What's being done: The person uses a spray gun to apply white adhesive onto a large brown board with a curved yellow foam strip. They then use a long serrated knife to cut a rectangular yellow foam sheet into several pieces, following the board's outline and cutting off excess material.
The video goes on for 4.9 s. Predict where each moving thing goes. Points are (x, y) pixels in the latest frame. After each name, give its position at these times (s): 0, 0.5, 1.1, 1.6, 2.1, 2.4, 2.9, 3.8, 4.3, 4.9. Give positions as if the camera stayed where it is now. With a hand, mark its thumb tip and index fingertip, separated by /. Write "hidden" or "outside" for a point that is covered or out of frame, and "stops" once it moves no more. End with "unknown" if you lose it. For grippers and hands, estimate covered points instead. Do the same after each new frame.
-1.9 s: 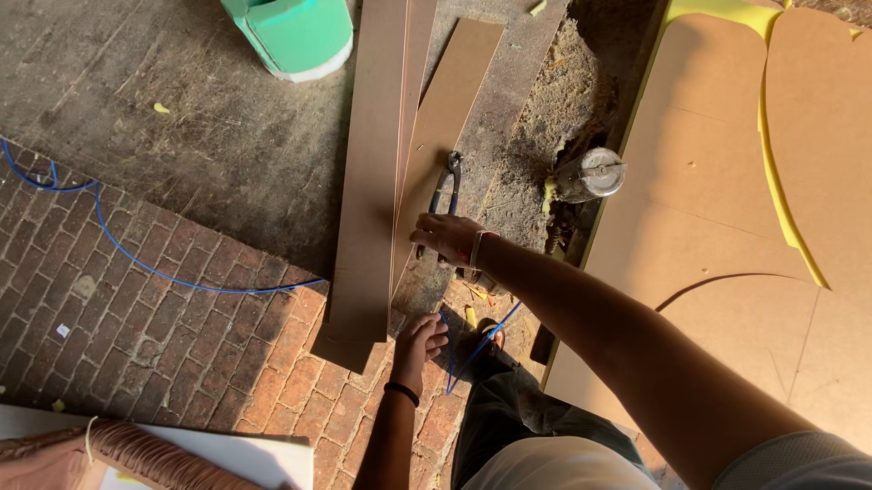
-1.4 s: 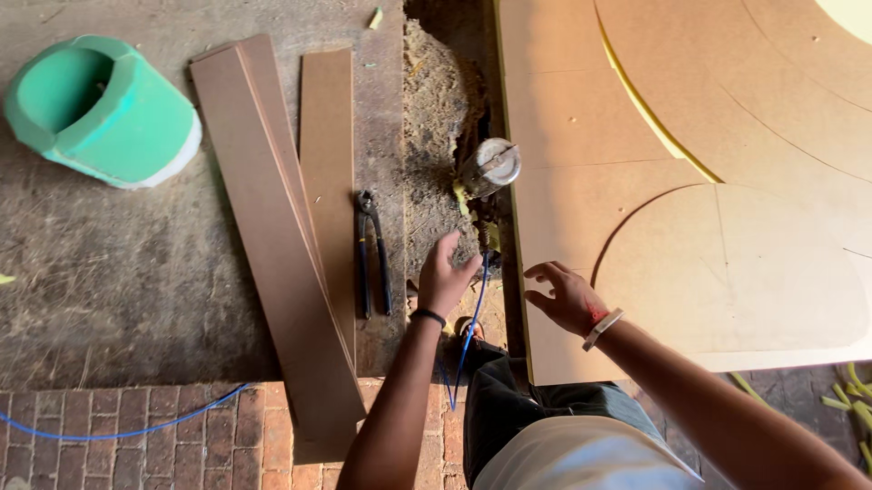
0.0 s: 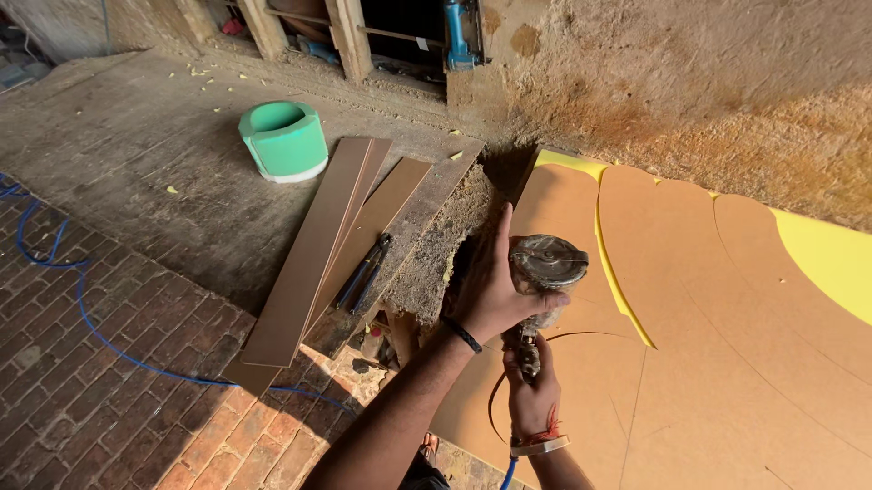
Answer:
metal spray gun: (541, 286) (745, 297) (763, 413) (810, 441) outside outside outside outside outside outside
blue air hose: (218, 382) outside outside outside outside outside outside outside outside outside
left hand: (564, 302)/(504, 206) outside outside outside/(466, 483) outside/(493, 489) outside outside (447, 483)/(445, 453) outside/(476, 481) outside
right hand: (511, 354)/(533, 336) (698, 354)/(694, 339) (716, 467)/(713, 459) (729, 473)/(733, 472) outside outside outside outside outside outside

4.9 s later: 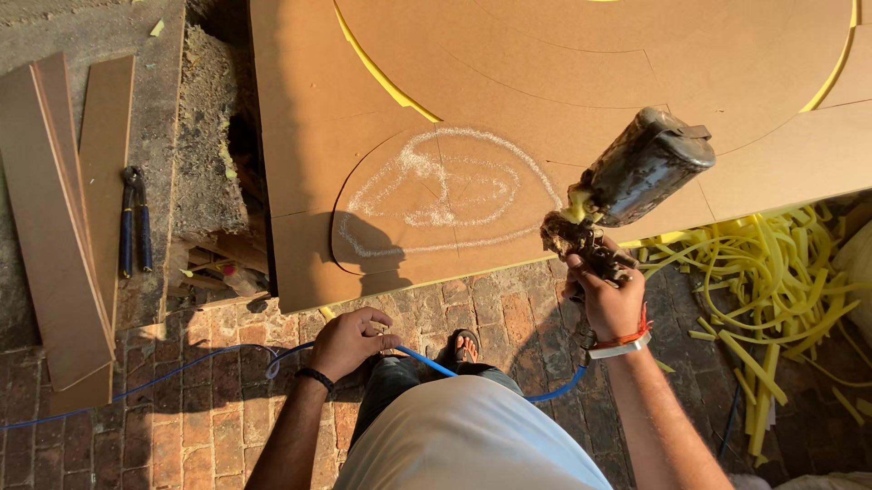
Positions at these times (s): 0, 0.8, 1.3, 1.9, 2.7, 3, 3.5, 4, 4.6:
metal spray gun: (624, 191) (443, 190) (328, 177) (207, 140) (221, 143) stops
blue air hose: (413, 355) (315, 357) (192, 357) (247, 313) (203, 301) (203, 301) (203, 301) (203, 301) hidden
half-round brown board: (447, 200) (447, 200) (447, 200) (447, 200) (447, 200) (440, 208) (481, 198) (541, 157) (543, 65)
left hand: (400, 341)/(385, 324) (285, 341)/(286, 326) (247, 303)/(270, 275) (244, 215)/(234, 207) (292, 248)/(298, 229) (331, 260)/(329, 233) (331, 241)/(342, 219) (386, 151)/(380, 140) (403, 66)/(396, 66)
right hand: (573, 256)/(578, 246) (418, 260)/(429, 245) (308, 240)/(328, 219) (267, 232)/(284, 224) (463, 264)/(466, 252) (576, 242)/(580, 221) (619, 218)/(620, 204) (699, 162)/(710, 157) (661, 89)/(667, 90)

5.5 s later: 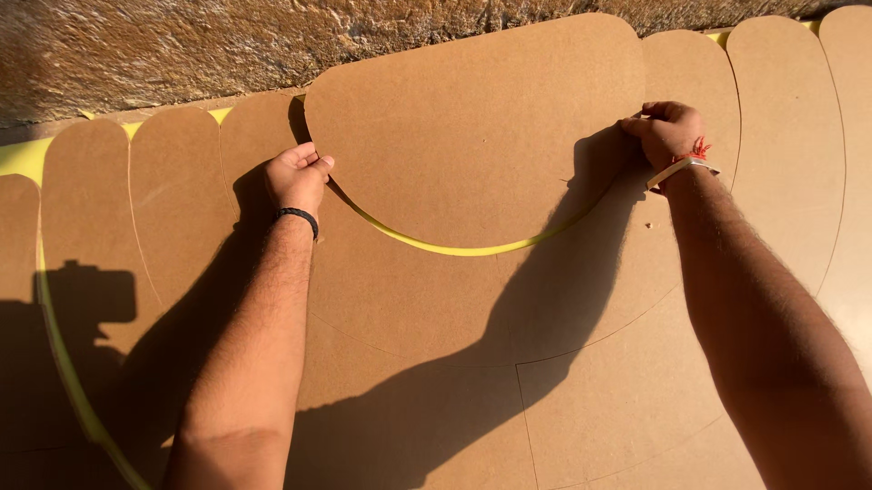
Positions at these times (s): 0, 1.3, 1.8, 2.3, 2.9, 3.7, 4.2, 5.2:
half-round brown board: (474, 136) (476, 150) (471, 151) (462, 154) (472, 160) (463, 153) stops
left hand: (333, 148)/(318, 132) (321, 154)/(314, 152) (322, 165)/(317, 157) (336, 167)/(339, 134) (351, 161)/(345, 131) (346, 204)/(333, 172) outside outside
right hand: (622, 116)/(636, 104) (626, 130)/(641, 129) (621, 132)/(645, 129) (591, 137)/(595, 98) (438, 122)/(457, 56) (484, 249)/(475, 187) (371, 452)/(378, 411) outside

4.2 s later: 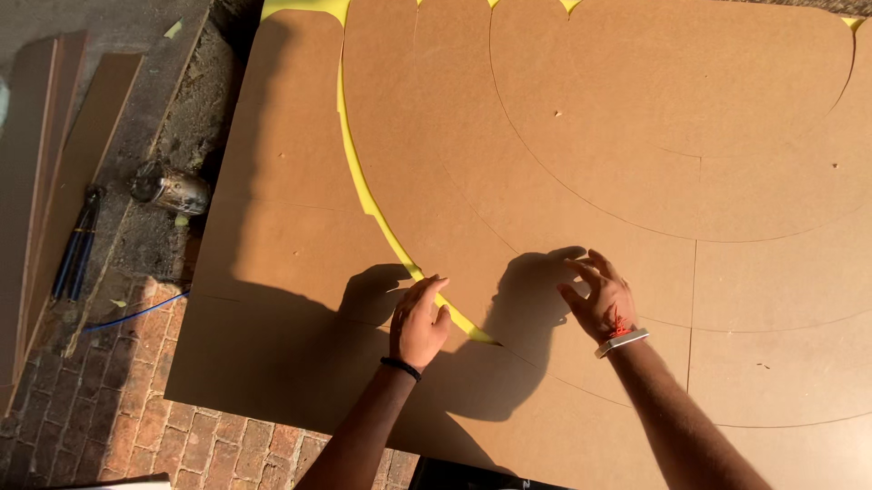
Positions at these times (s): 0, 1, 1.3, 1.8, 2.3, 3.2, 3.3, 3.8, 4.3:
long serrated blade: hidden hidden hidden hidden (222, 289) (132, 347) (151, 357) (368, 421) (357, 255)
large yellow foam sheet topped with brown boards: (654, 245) (654, 245) (654, 245) (654, 245) (234, 424) (660, 230) stops
left hand: (443, 306)/(443, 278) (227, 429)/(229, 410) (160, 402)/(170, 384) (170, 387)/(190, 373) (200, 362)/(212, 348) (127, 418)/(138, 419) (147, 423)/(154, 427) (311, 472)/(329, 474) (305, 296)/(303, 273)
right hand: (562, 286)/(571, 261) (416, 465)/(427, 444) (306, 415)/(322, 392) (287, 397)/(278, 397) (218, 447)/(215, 415) (255, 430)/(253, 431) (237, 430)/(236, 428) (313, 470)/(327, 472) (361, 326)/(378, 340)

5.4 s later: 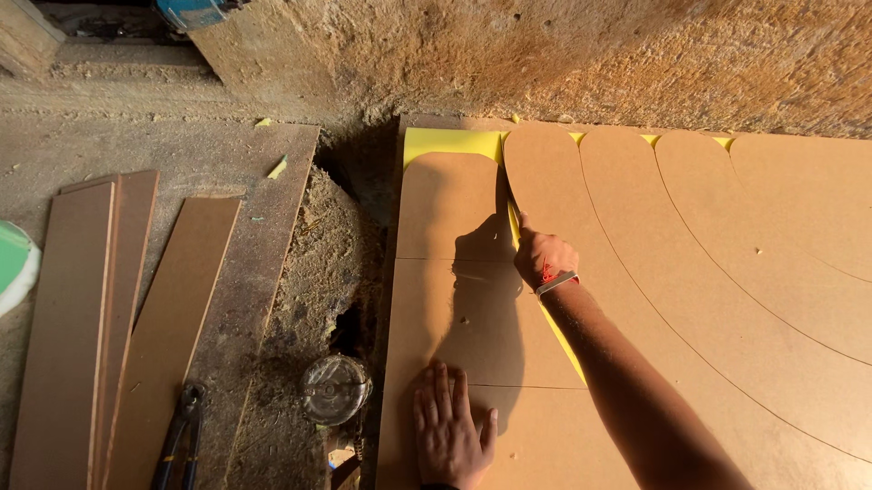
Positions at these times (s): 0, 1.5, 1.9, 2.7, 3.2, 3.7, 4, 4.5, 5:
long serrated blade: (510, 197) (710, 474) outside outside outside outside outside outside outside
left hand: (491, 408)/(453, 370) outside outside outside outside outside outside outside outside
right hand: (524, 235)/(519, 207) (719, 486)/(688, 450) outside/(762, 476) outside/(815, 484) outside outside outside outside outside

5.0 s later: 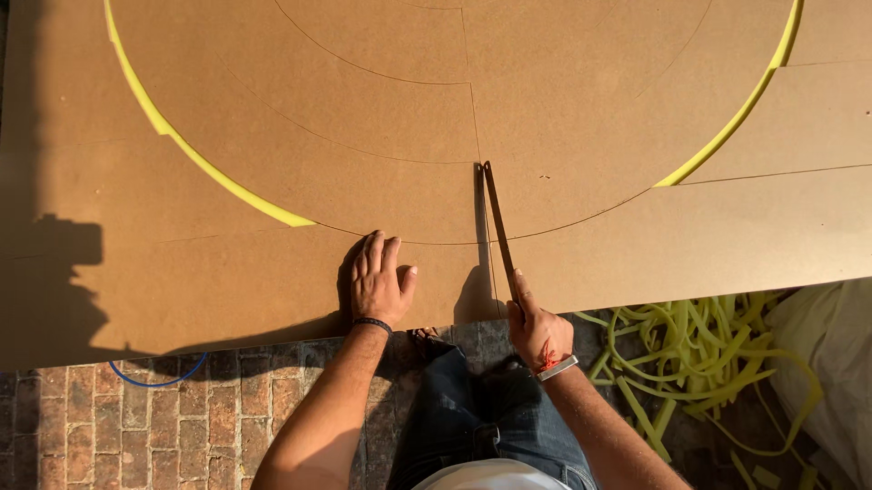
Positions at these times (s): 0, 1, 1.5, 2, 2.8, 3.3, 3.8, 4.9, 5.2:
long serrated blade: (499, 231) (500, 304) (525, 394) (424, 320) (134, 257) (35, 228) (10, 234) (330, 231) (394, 229)
cut foam section with brown board top: hidden hidden hidden (209, 268) (165, 248) (167, 234) (161, 236) (181, 269) (183, 271)
left hand: (412, 268)/(392, 238) (416, 266)/(402, 238) (422, 270)/(407, 235) (235, 310)/(263, 308) (190, 313)/(200, 316) (180, 316)/(184, 316) (175, 319)/(181, 319) (181, 330)/(188, 330) (164, 330)/(179, 327)
right hand: (513, 309)/(524, 274) (507, 358)/(511, 321) outside/(542, 460) (432, 412)/(447, 392) (211, 271)/(200, 259) (105, 222)/(68, 214) (85, 233)/(43, 224) (382, 231)/(335, 224) (463, 237)/(414, 227)

